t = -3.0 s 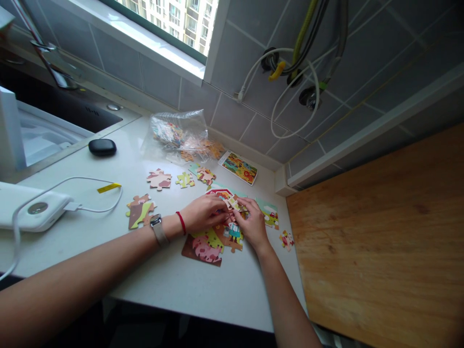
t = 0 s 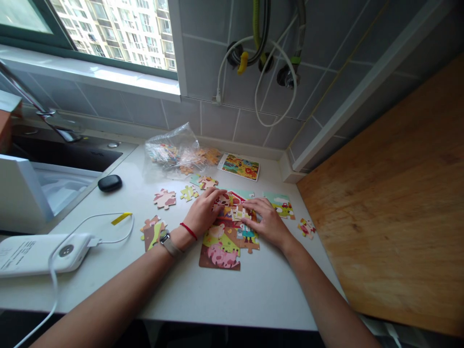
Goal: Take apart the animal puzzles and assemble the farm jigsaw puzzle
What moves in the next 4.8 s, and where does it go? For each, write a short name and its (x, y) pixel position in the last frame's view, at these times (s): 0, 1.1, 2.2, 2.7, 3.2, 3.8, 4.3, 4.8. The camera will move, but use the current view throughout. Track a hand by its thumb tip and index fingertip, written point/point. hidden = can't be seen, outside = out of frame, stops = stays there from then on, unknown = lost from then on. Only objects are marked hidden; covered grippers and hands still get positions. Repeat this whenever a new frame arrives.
brown and white cow puzzle piece: (242, 213) (258, 205) (285, 194) (283, 195) (282, 195) (299, 191) (290, 223) (289, 224)
cream and tan puzzle piece: (232, 210) (242, 207) (238, 198) (234, 196) stops
left hand: (222, 203)/(228, 194) (233, 209)/(235, 205) (233, 220)/(238, 210) (230, 216)/(234, 207) stops
right hand: (242, 218)/(239, 205) (262, 200)/(260, 199) (293, 190)/(294, 187) (288, 191)/(289, 187) (288, 190)/(289, 187) (304, 188)/(305, 186) (294, 217)/(294, 216) (287, 231)/(285, 220)

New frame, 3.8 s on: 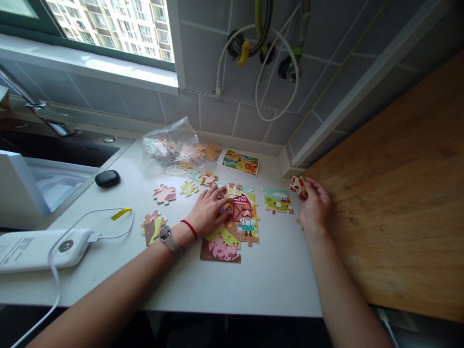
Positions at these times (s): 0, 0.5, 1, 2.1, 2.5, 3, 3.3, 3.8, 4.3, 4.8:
brown and white cow puzzle piece: (298, 186) (288, 217) stops
left hand: (229, 211)/(234, 202) (230, 211)/(234, 203) (230, 211)/(233, 203) (231, 211)/(233, 203) (231, 211)/(233, 204) (229, 207)/(232, 203) (227, 205)/(231, 203) (224, 203)/(226, 202) (220, 193)/(218, 186) (214, 192)/(212, 183)
right hand: (303, 183)/(304, 180) (293, 211)/(293, 210) (286, 224)/(284, 214) (288, 226)/(286, 216) (282, 226)/(280, 213) (306, 229)/(295, 221) (308, 232)/(294, 227) (291, 250)/(279, 254) (298, 256)/(286, 260) (298, 252)/(288, 255)

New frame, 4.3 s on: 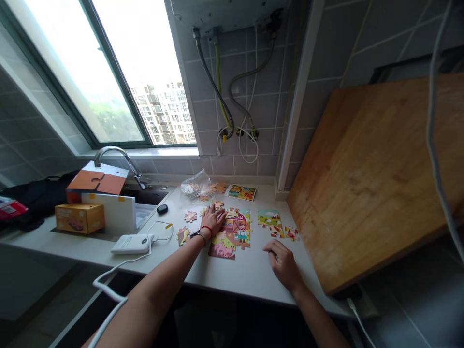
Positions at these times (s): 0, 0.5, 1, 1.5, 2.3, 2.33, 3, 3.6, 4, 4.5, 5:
brown, pink and yellow puzzle piece: (219, 205) (219, 205) (219, 205) (219, 205) (219, 205) (219, 205) (219, 205) (213, 209) (216, 216) (269, 237) (276, 235)
left hand: (224, 214)/(224, 210) (220, 214)/(220, 208) (218, 214)/(218, 206) (222, 213)/(222, 210) (222, 215)/(223, 210) (222, 215)/(222, 210) (217, 215)/(220, 213) (217, 215)/(219, 211) (220, 219)/(225, 211) (264, 260)/(270, 246) (276, 237)/(273, 231)
right hand: (271, 250)/(262, 253) (273, 248)/(265, 251) (273, 248)/(266, 250) (273, 246)/(267, 249) (271, 248)/(265, 250) (271, 248)/(265, 250) (271, 248)/(265, 250) (271, 247)/(265, 249) (271, 246)/(265, 246) (271, 238)/(272, 230) (275, 236)/(278, 234)

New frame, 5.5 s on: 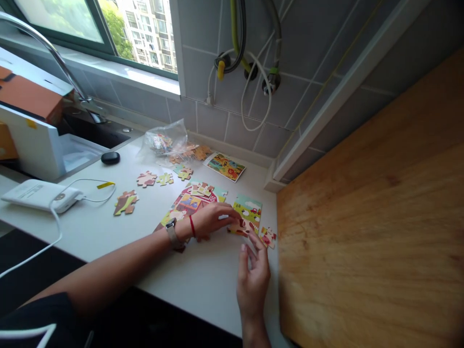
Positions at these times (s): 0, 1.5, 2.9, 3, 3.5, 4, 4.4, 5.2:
brown, pink and yellow puzzle piece: (238, 228) (236, 230) hidden hidden hidden (233, 231) (231, 240) (229, 242)
left hand: (238, 221)/(240, 222) (233, 231)/(239, 226) (240, 233)/(240, 227) (240, 233)/(240, 227) (240, 233)/(242, 226) (238, 238)/(241, 228) (236, 232)/(236, 231) (225, 248)/(221, 237)
right hand: (244, 247)/(247, 236) (230, 248)/(232, 235) (230, 248)/(230, 247) (230, 248)/(229, 248) (230, 248)/(232, 245) (247, 248)/(261, 236) (249, 249)/(259, 235) (262, 250)/(259, 236)

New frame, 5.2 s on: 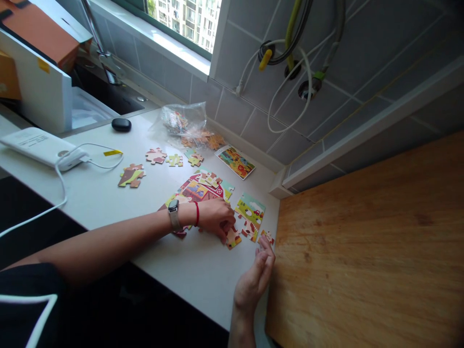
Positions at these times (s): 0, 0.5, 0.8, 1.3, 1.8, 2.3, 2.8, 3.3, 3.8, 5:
brown, pink and yellow puzzle piece: (232, 238) (230, 239) (244, 249) (247, 246) (247, 246) (247, 246) (247, 246) (240, 242) (243, 251) (243, 251)
yellow, red and pink puzzle piece: (268, 239) (268, 239) (268, 239) (268, 239) (268, 239) (268, 239) (268, 239) (268, 239) (268, 239) (267, 256)
left hand: (225, 242)/(223, 231) (223, 237)/(231, 234) (236, 246)/(242, 244) (241, 252)/(244, 245) (242, 250)/(246, 245) (241, 251)/(249, 242) (243, 254)/(248, 242) (236, 187)/(242, 183) (209, 197)/(213, 199) (204, 197)/(206, 201)
right hand: (265, 253)/(262, 238) (262, 251)/(261, 238) (261, 249)/(261, 238) (263, 250)/(262, 239) (262, 250)/(261, 238) (263, 250)/(262, 239) (265, 252)/(262, 239) (247, 242)/(252, 235) (240, 246)/(243, 233) (267, 260)/(263, 253)

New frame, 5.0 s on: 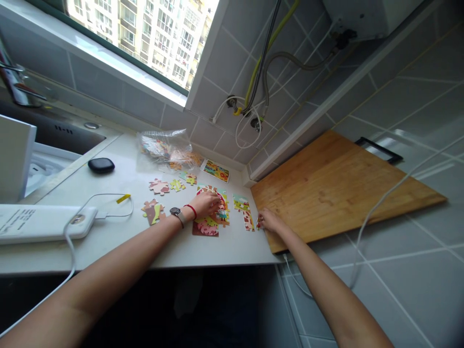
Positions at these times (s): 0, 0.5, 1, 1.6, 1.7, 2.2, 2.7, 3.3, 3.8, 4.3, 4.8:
yellow, red and pink puzzle piece: (260, 221) (243, 214) (233, 210) stops
left hand: (221, 204)/(220, 206) (220, 204)/(220, 206) (221, 213)/(226, 211) (231, 222)/(235, 212) (231, 223)/(234, 213) (230, 223)/(232, 215) stops
right hand: (261, 223)/(258, 221) (242, 210)/(237, 208) (232, 205)/(230, 204) (231, 205)/(229, 204) (231, 205)/(229, 204) (243, 195)/(239, 191) (237, 200)/(234, 194) (237, 199)/(234, 194) (238, 198)/(234, 193) (244, 195)/(240, 190) (244, 195)/(241, 192)

